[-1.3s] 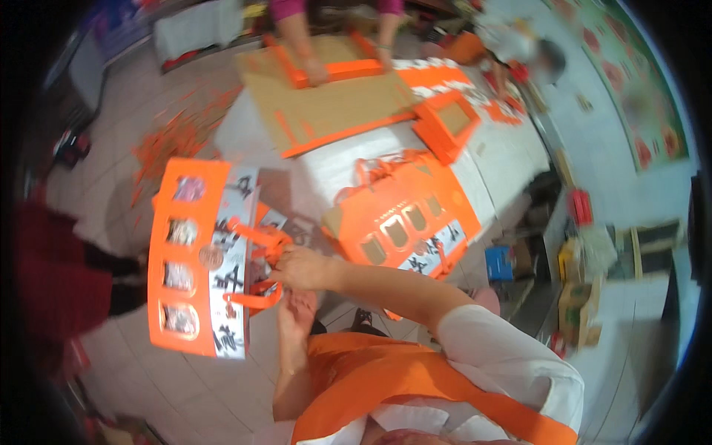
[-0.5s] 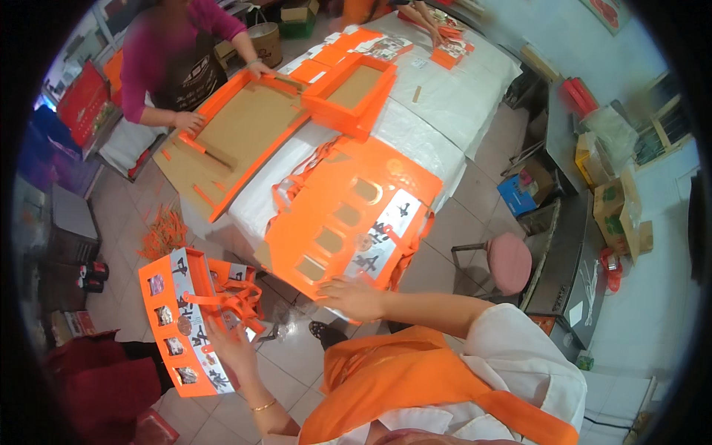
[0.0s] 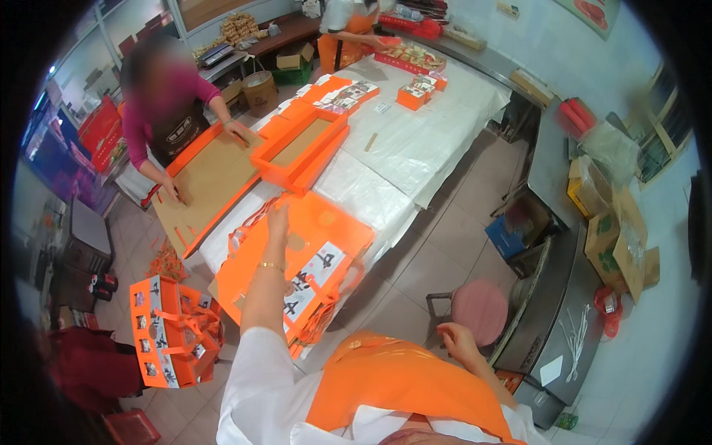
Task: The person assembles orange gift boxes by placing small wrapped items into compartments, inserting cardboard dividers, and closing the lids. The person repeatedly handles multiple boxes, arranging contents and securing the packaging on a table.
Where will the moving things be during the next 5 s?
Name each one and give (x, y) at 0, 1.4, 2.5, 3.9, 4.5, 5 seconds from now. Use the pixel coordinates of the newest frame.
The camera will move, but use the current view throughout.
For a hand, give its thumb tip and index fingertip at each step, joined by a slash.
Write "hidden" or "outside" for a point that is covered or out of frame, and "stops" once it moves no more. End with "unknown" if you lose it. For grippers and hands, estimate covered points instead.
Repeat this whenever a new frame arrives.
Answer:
orange cardboard tray: (300, 147) (366, 150) (440, 117) (433, 142) stops
small pink patterned box: hidden (439, 75) (442, 75) (421, 121) stops
left hand: (286, 200)/(277, 203) (327, 192)/(326, 200) (410, 96)/(400, 90) (404, 156)/(394, 158) (408, 158)/(396, 153) (437, 167)/(428, 157)
right hand: (443, 335)/(439, 329) (440, 118)/(438, 114) (448, 88)/(448, 99) (420, 140)/(417, 145) (423, 145)/(419, 148) (426, 141)/(422, 142)

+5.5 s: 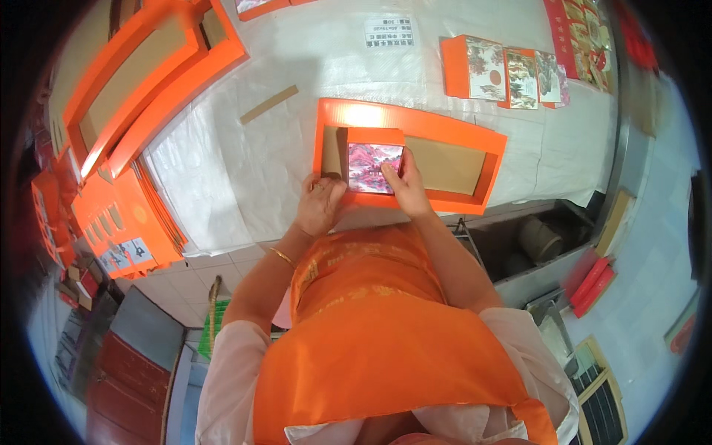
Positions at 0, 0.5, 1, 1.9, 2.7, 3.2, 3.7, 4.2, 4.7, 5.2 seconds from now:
orange cardboard tray: (409, 156) (405, 162) (393, 162) (393, 161) (405, 157) (405, 157) (405, 157) (405, 157) (400, 147) (401, 149)
small pink patterned box: (375, 167) (456, 183) (422, 171) (350, 161) (339, 163) stops
small box with gray mountain picture: (547, 77) (547, 77) (547, 77) (547, 77) (547, 77) (544, 87) (526, 166) (429, 178) (418, 161) (393, 163)
left hand: (352, 205)/(344, 185) (377, 153)/(383, 118) (374, 118)/(398, 95) (312, 156)/(301, 129) (419, 123)/(414, 83) (543, 65)/(530, 50) (487, 172)/(473, 153) (385, 207)/(388, 209) (326, 149)/(300, 128) (325, 150)/(298, 130)
right hand: (386, 163)/(394, 142) (462, 182)/(464, 168) (427, 171)/(430, 158) (356, 160)/(377, 134) (536, 128)/(533, 117) (532, 93)/(521, 86) (524, 162)/(524, 131) (428, 170)/(424, 158) (420, 152)/(416, 144) (403, 160)/(422, 139)

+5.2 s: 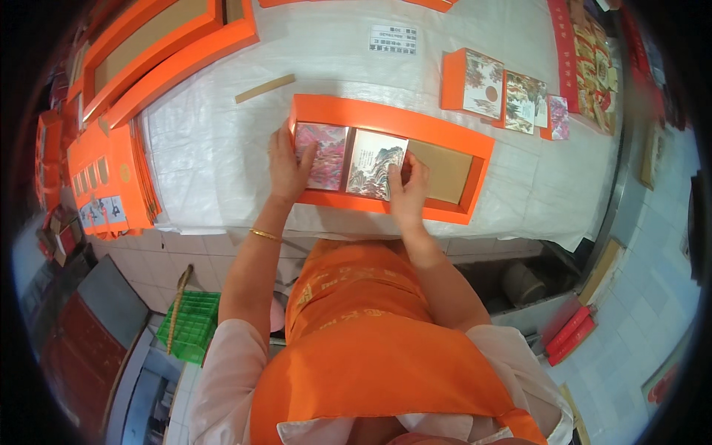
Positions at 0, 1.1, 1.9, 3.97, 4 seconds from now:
small box with red sun picture: (479, 83) (481, 85) (451, 189) (446, 185) (446, 185)
small box with green-gold landscape: (520, 102) (520, 102) (520, 102) (525, 128) (527, 133)
left hand: (313, 144)/(290, 119) (460, 60)/(449, 48) (405, 215)/(406, 211) (501, 112)/(493, 90) (498, 119)/(485, 98)
right hand: (389, 170)/(412, 152) (473, 113)/(459, 104) (453, 181)/(471, 169) (514, 144)/(517, 131) (519, 152)/(528, 136)

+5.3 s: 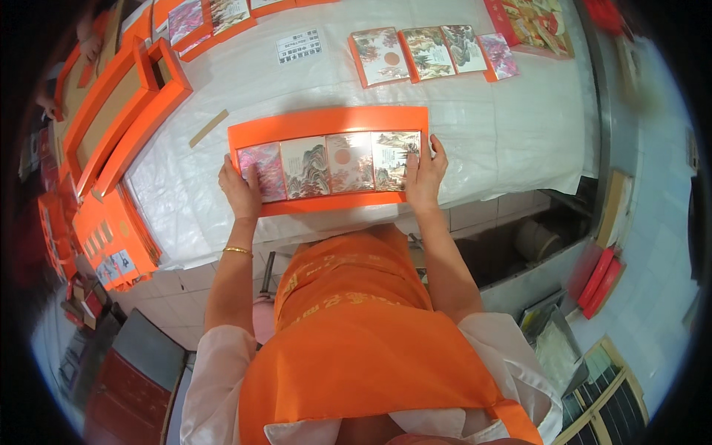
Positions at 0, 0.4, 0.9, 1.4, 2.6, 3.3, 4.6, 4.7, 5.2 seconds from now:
orange cardboard tray: (330, 161) (336, 157) (373, 125) (316, 159) stops
small pink patterned box: (261, 172) (271, 172) (323, 140) (287, 180) stops
small box with gray mountain picture: (305, 168) (314, 168) (365, 131) hidden (347, 143) (347, 143) hidden hidden hidden
small box with red sun picture: (350, 162) (356, 165) (399, 133) hidden (383, 140) (383, 140) hidden hidden hidden
small box with green-gold landscape: (396, 160) (398, 159) (435, 131) hidden (414, 144) (414, 144) hidden hidden hidden
foldable orange windowed gift carton: (111, 243) (111, 243) (111, 243) (111, 243) (111, 243) (111, 243) (104, 235) (102, 235) (70, 293)
left hand: (252, 167)/(226, 155) (260, 166)/(241, 158) (310, 189)/(287, 176) (302, 268)/(303, 266) (205, 248)/(196, 236) (140, 234)/(142, 226) (138, 258)/(136, 260) (136, 258)/(134, 260) (135, 288)/(138, 283)
right hand: (410, 157)/(426, 134) (412, 161)/(426, 136) (448, 126)/(457, 118) (300, 123)/(319, 103) (336, 175)/(348, 172) (320, 184)/(329, 181) (101, 174)/(95, 165) (99, 173)/(94, 164) (66, 251)/(64, 244)

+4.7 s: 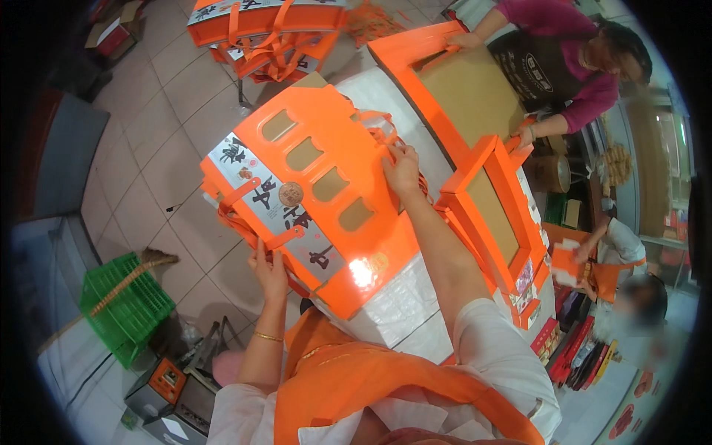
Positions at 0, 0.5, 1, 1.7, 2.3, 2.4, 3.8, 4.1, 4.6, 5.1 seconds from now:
foldable orange windowed gift carton: (314, 195) (272, 204) outside (434, 391) (437, 381) (440, 387) (450, 425) (446, 390) (456, 393) (455, 390)
left hand: (277, 252)/(259, 236) (232, 265)/(235, 260) (202, 389)/(174, 346) (353, 298)/(353, 283) (361, 280)/(363, 268) (370, 282)/(378, 266) (432, 417)/(449, 359) (382, 321)/(376, 287) (418, 355)/(440, 321) (412, 348)/(440, 318)
right hand: (383, 162)/(390, 145) (352, 172)/(361, 160) (449, 411)/(452, 412) (465, 403)/(478, 392) (448, 402)/(442, 381) (451, 399)/(444, 377) (445, 367)/(460, 341) (442, 349)/(460, 329) (426, 347)/(447, 328) (494, 397)/(508, 380)

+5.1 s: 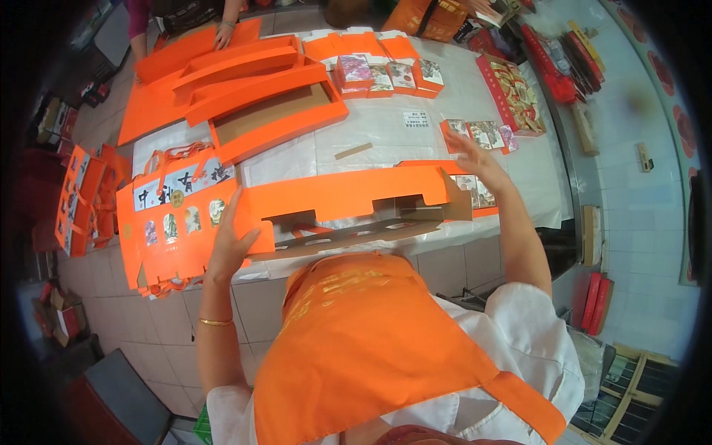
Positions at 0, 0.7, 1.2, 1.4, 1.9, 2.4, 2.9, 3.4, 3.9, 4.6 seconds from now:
foldable orange windowed gift carton: (350, 211) (355, 223) (344, 228) (335, 219) (342, 223) (338, 214) (341, 212) (335, 212) (326, 212) (334, 169)
left hand: (257, 231)/(241, 190) (253, 241)/(271, 219) (262, 233)/(271, 225) (270, 232)/(275, 227) (273, 220)/(272, 219) (229, 211)/(270, 208) (290, 217)/(280, 203) (308, 249)/(295, 215) (262, 231)/(231, 211) (252, 214)/(247, 198)
right hand: (452, 164)/(445, 135) (443, 197)/(434, 207) (421, 206)/(425, 215) (396, 195)/(403, 192) (427, 249)/(417, 225) (404, 233)/(411, 207) (395, 228)/(390, 202) (386, 242)/(382, 205) (402, 237)/(397, 192) (450, 163)/(426, 161)

